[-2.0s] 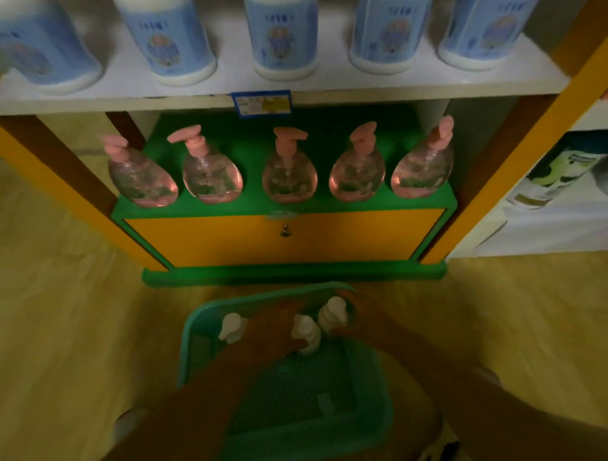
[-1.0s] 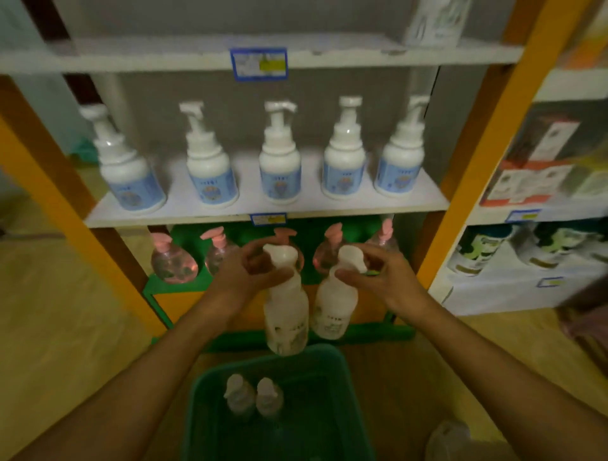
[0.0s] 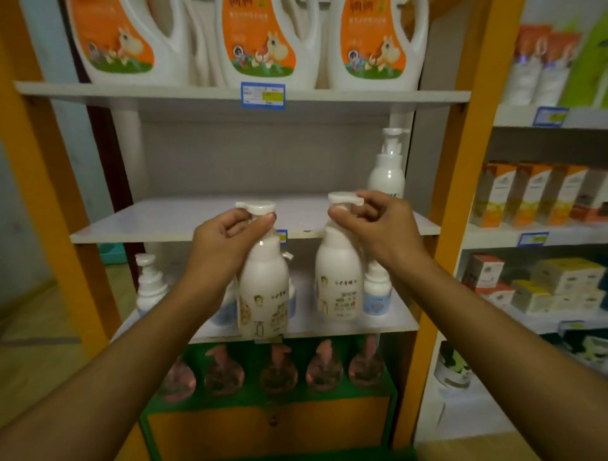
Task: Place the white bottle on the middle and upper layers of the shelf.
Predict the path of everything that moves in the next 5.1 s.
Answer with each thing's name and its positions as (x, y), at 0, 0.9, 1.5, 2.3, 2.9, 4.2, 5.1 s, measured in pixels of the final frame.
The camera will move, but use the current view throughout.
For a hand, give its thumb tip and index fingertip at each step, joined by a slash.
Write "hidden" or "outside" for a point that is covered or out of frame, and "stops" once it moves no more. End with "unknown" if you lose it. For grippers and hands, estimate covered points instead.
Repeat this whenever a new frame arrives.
white pump bottle with green lettering: (339, 264) (322, 185) stops
white pump bottle with green lettering: (263, 278) (232, 283) (246, 283) (247, 255) (245, 244) (274, 188) (276, 173)
left hand: (269, 217)/(271, 213) (239, 220)/(245, 217) (253, 219)/(255, 216) (254, 190)/(252, 189) (242, 172)/(257, 175) (204, 250)/(218, 245) (229, 400)/(236, 384)
right hand: (334, 206)/(348, 190) (312, 139)/(323, 142) (305, 192)/(320, 170) (287, 208)/(293, 194) (236, 254)/(244, 214) (256, 189)/(271, 176) (249, 401)/(249, 385)

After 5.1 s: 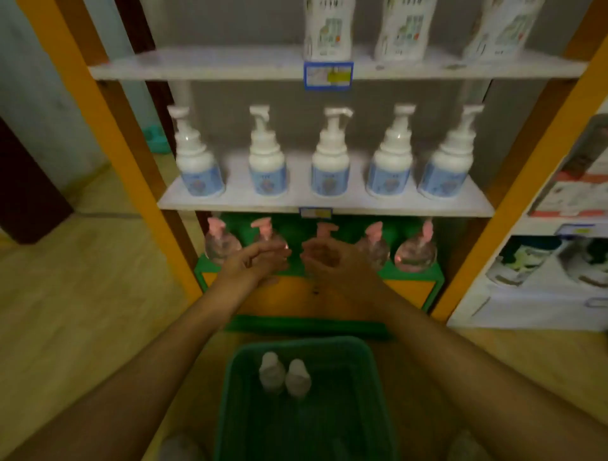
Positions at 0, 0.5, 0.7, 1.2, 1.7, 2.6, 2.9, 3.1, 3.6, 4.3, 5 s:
white pump bottle with green lettering: (297, 379) (297, 379) (296, 375) (298, 375) (301, 313) (306, 73) (293, 31) (248, 11) outside outside outside
white pump bottle with green lettering: (272, 373) (272, 373) (272, 370) (271, 364) (259, 303) (216, 106) (163, 72) (127, 74) (117, 67) (138, 88) (145, 30)
left hand: (278, 258)/(284, 246) (277, 383)/(265, 353) (276, 381)/(269, 359) (277, 364)/(275, 355) (271, 297)/(265, 281) (220, 5)/(243, 27) outside outside outside outside/(150, 3) outside
right hand: (299, 260)/(298, 247) (297, 386)/(304, 355) (297, 387)/(300, 359) (290, 380)/(296, 358) (291, 301)/(300, 281) outside outside outside outside outside outside

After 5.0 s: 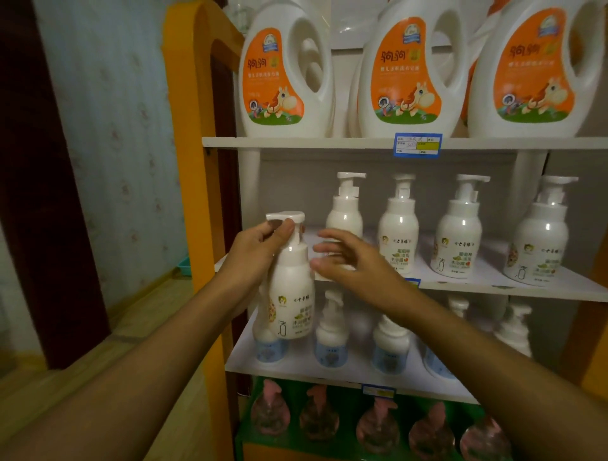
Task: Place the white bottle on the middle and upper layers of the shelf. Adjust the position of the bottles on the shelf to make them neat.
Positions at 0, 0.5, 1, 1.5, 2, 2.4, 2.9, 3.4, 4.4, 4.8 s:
white pump bottle with green lettering: (291, 282) (300, 240) (282, 221) stops
left hand: (290, 220)/(301, 226) (268, 218)/(270, 205) (241, 243)/(248, 230) (246, 240)/(248, 224) (258, 240)/(270, 227) (258, 237)/(270, 230) (247, 286)/(258, 281) (253, 354)/(261, 327) (254, 353)/(257, 328) (257, 420)/(260, 397)
right hand: (311, 265)/(318, 232) (286, 250)/(301, 225) (267, 226)/(284, 211) (281, 220)/(305, 209) (300, 240)/(290, 248) (293, 240)/(280, 236) (284, 282)/(280, 268) (275, 343)/(282, 325) (278, 354)/(284, 327) (283, 411)/(282, 393)

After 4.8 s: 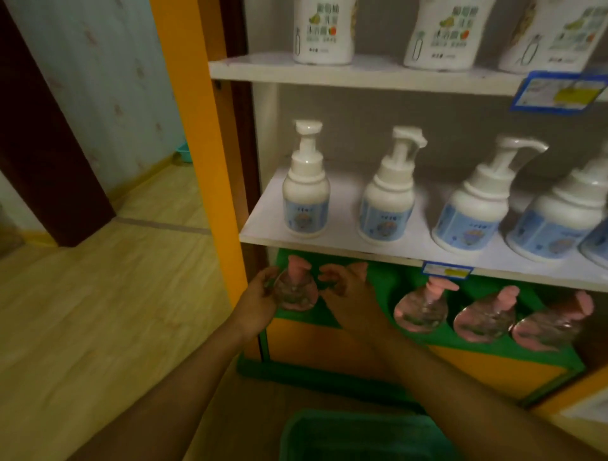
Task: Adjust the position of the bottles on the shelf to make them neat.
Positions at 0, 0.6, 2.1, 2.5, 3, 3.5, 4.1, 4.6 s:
white pump bottle with green lettering: (325, 27) hidden (420, 15) (412, 15) (411, 9) stops
left hand: (283, 295)/(284, 273) (286, 297)/(288, 269) (422, 52)/outside (405, 56)/(412, 3) (372, 216)/(370, 180) (351, 243)/(362, 200) (365, 239)/(361, 201) (349, 303)/(344, 279)
right hand: (318, 287)/(315, 268) (302, 297)/(296, 280) (482, 42)/(464, 10) (473, 53)/(463, 10) (433, 204)/(426, 183) (404, 242)/(403, 199) (416, 235)/(419, 199) (375, 306)/(373, 279)

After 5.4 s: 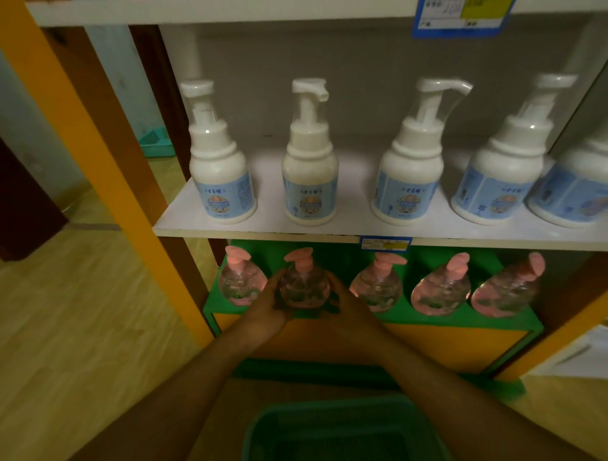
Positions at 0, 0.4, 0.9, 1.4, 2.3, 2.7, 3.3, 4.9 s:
left hand: (297, 310)/(297, 271) (296, 304)/(288, 257) (283, 270)/(305, 259) outside outside (368, 125)/(389, 104) (388, 199)/(390, 149) (384, 306)/(367, 282)
right hand: (311, 307)/(315, 270) (314, 302)/(319, 265) (340, 277)/(324, 262) outside outside (523, 98)/(518, 66) (427, 198)/(430, 162) (391, 302)/(384, 291)

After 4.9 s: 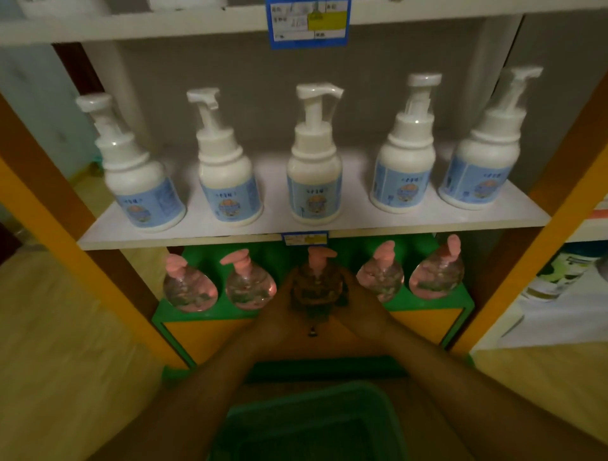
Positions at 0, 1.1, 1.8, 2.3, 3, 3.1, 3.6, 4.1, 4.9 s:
left hand: (319, 299)/(308, 277) (292, 271)/(313, 259) outside outside outside (401, 73)/(456, 37) (385, 191)/(372, 149) (386, 206)/(379, 159) (379, 261)/(400, 247)
right hand: (330, 295)/(324, 285) (371, 263)/(355, 246) outside outside outside (542, 2)/outside (434, 176)/(438, 132) (418, 188)/(421, 154) (440, 244)/(427, 229)

